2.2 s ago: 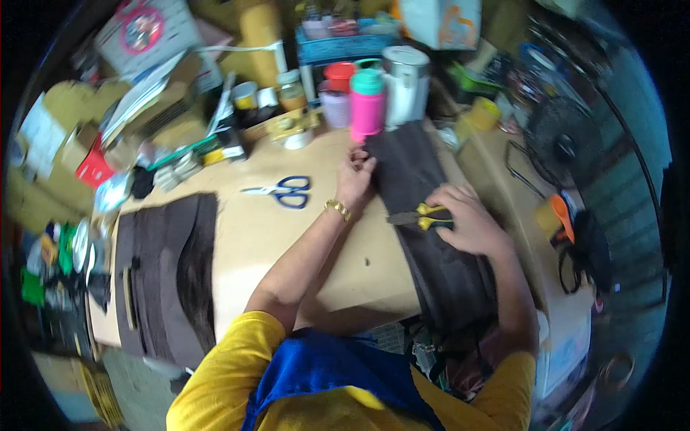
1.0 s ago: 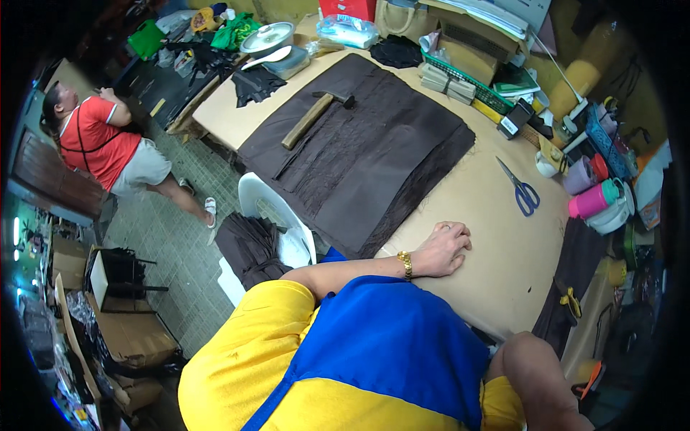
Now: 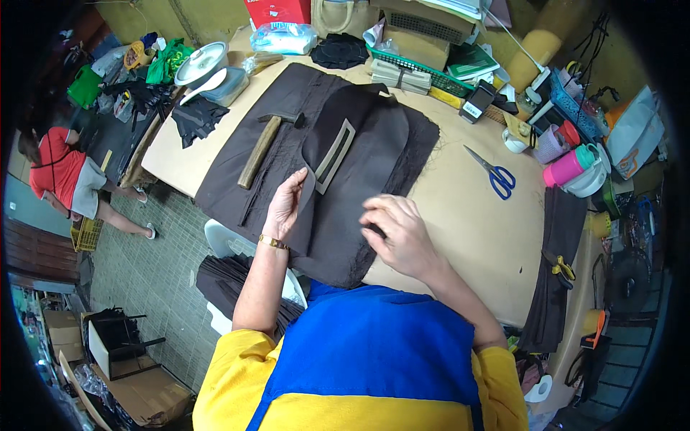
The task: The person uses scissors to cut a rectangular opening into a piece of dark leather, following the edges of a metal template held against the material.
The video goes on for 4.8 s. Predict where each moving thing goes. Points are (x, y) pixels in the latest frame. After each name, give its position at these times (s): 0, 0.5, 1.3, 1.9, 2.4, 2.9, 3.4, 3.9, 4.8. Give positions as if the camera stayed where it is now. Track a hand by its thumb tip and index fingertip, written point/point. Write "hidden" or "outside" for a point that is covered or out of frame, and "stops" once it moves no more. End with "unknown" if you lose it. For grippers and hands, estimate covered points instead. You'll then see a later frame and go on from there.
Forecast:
dark brown leather sheet with rectangular template: (345, 172) (323, 174) (313, 164) (340, 177) (401, 181) (508, 137) (376, 183) (406, 199) (464, 189)
wooden-handled hammer: (262, 147) (262, 147) (262, 147) (269, 137) (266, 126) (282, 160) stops
left hand: (302, 170)/(310, 172) (283, 172)/(299, 168) (293, 179)/(304, 169) (268, 156)/(254, 145) (267, 151)/(252, 138) (312, 114)/(315, 98) (394, 159)/(404, 137) (394, 172)/(424, 172) (395, 210)/(396, 162)
right hand: (366, 232)/(368, 220) (375, 191)/(374, 161) (383, 82)/(383, 86) (330, 170)/(337, 162) (508, 181)/(510, 145) (564, 192)/(570, 165) (405, 190)/(427, 108) (427, 225)/(465, 164) (556, 208)/(557, 166)

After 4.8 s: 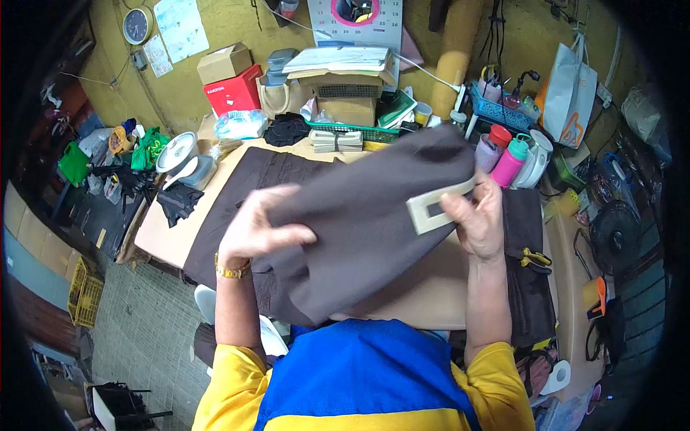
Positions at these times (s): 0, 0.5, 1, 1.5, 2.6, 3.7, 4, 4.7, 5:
dark brown leather sheet with rectangular template: (372, 215) (364, 213) (362, 229) (353, 245) (350, 230) (350, 238) stops
left hand: (309, 241)/(310, 209) (333, 217)/(333, 195) (342, 220)/(337, 205) (355, 235)/(353, 216) (354, 235)/(345, 204) (355, 254)/(345, 213) (351, 252)/(346, 220) (360, 261)/(348, 219) (359, 264)/(348, 223)
right hand: (436, 198)/(433, 166) (409, 210)/(409, 193) (404, 222)/(403, 208) (390, 233)/(388, 220) (379, 238)/(380, 219) (382, 233)/(382, 226) (381, 233)/(380, 226) (380, 235)/(380, 227) (376, 240)/(376, 231)

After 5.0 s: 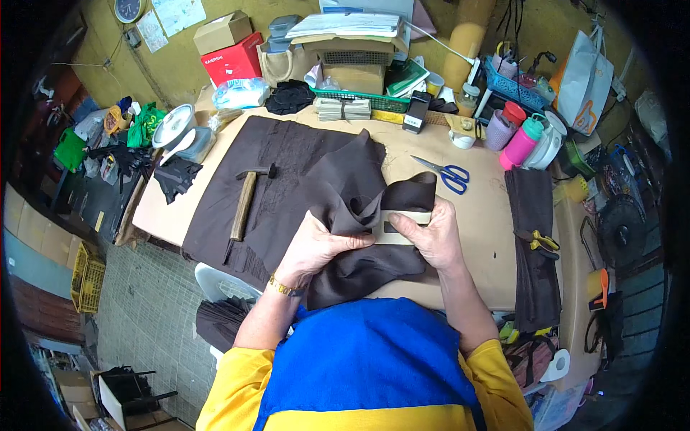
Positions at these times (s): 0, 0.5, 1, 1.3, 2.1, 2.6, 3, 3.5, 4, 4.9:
dark brown leather sheet with rectangular template: (358, 215) (358, 214) (355, 212) (355, 213) (353, 209) (353, 208) (358, 212) (358, 212) (360, 221) (323, 73)
left hand: (372, 242)/(360, 196) (366, 237)/(364, 204) (366, 229)/(360, 198) (368, 228)/(358, 193) (367, 225)/(355, 196) (355, 223)/(347, 208) (363, 236)/(352, 206) (368, 232)/(357, 202) (366, 242)/(363, 224) (375, 190)/(381, 173)
right hand: (392, 216)/(391, 206) (389, 220)/(387, 209) (384, 228)/(384, 207) (385, 222)/(384, 210) (382, 230)/(385, 203) (406, 227)/(410, 204) (410, 214)/(415, 211) (406, 225)/(417, 223) (403, 242)/(419, 240) (363, 101)/(366, 103)

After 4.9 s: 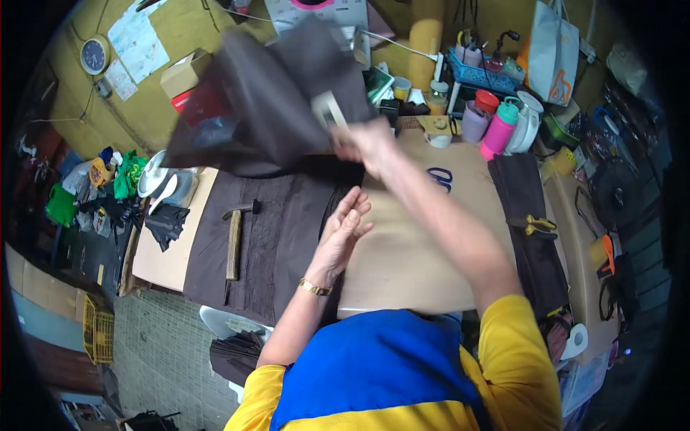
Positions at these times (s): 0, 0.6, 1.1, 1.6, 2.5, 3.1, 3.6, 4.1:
dark brown leather sheet with rectangular template: (286, 102) (308, 196) (302, 205) (285, 207) (281, 212) (281, 213) (289, 222) (291, 221)
blue-handled scissors: (434, 176) (434, 176) (434, 176) (434, 198) (398, 271) (375, 278) (370, 270) (372, 270)
left hand: (355, 213)/(360, 193) (339, 223)/(355, 221) (343, 222)/(335, 211) (333, 212)/(324, 200) (325, 202)/(320, 189) (330, 210)/(321, 200) (342, 217)/(334, 209) (344, 218)/(336, 207)
right hand: (330, 124)/(334, 125) (365, 223)/(365, 217) (385, 219)/(383, 214) (442, 215)/(436, 208) (401, 281)/(391, 276) (384, 300)/(374, 289) (377, 295)/(368, 278) (376, 291)/(372, 284)

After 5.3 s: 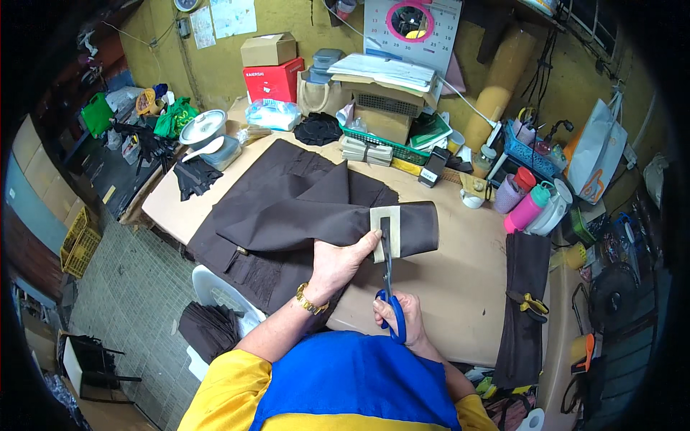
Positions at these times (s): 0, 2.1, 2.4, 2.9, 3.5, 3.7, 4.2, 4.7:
dark brown leather sheet with rectangular template: (329, 219) (313, 213) (334, 234) (358, 256) (350, 266) (349, 259) (350, 253) (353, 250)
blue-handled scissors: (388, 291) (394, 297) (452, 259) (455, 259) (439, 257) (469, 254) (481, 274) (406, 315)
left hand: (377, 233)/(373, 225) (371, 230)/(367, 223) (379, 324)/(384, 323) (388, 259)/(397, 273) (359, 227)/(374, 237) (351, 241)/(353, 236) (356, 244)/(355, 231) (374, 264)/(366, 223)
right hand: (372, 302)/(378, 312) (378, 316)/(383, 304) (422, 271)/(424, 261) (424, 272)/(433, 264) (408, 276)/(424, 266) (439, 268)/(453, 261) (458, 284)/(470, 281) (398, 345)/(399, 335)

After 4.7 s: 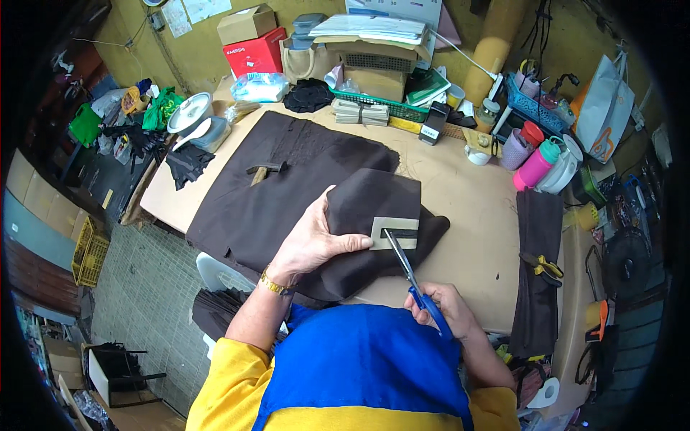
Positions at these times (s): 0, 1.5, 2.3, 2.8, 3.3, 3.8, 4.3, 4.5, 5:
dark brown leather sheet with rectangular template: (350, 221) (343, 217) (340, 217) (340, 217) (341, 218) (356, 230) (360, 214) (360, 211) (359, 202)
blue-handled scissors: (415, 286) (397, 279) (389, 270) (389, 269) (413, 286) (458, 200) (455, 204) (451, 204) (418, 285)
left hand: (374, 235)/(362, 189) (362, 233)/(345, 188) (362, 236)/(345, 187) (365, 238)/(345, 184) (362, 240)/(354, 193) (342, 263)/(338, 219) (361, 235)/(363, 208) (377, 245)/(378, 225) (376, 228)/(370, 199)
right hand: (408, 319)/(409, 308) (392, 311)/(391, 296) (381, 296)/(386, 292) (380, 294)/(389, 295) (413, 315)/(414, 293) (415, 227)/(431, 214) (419, 217)/(431, 205) (414, 217)/(424, 206) (412, 314)/(412, 306)

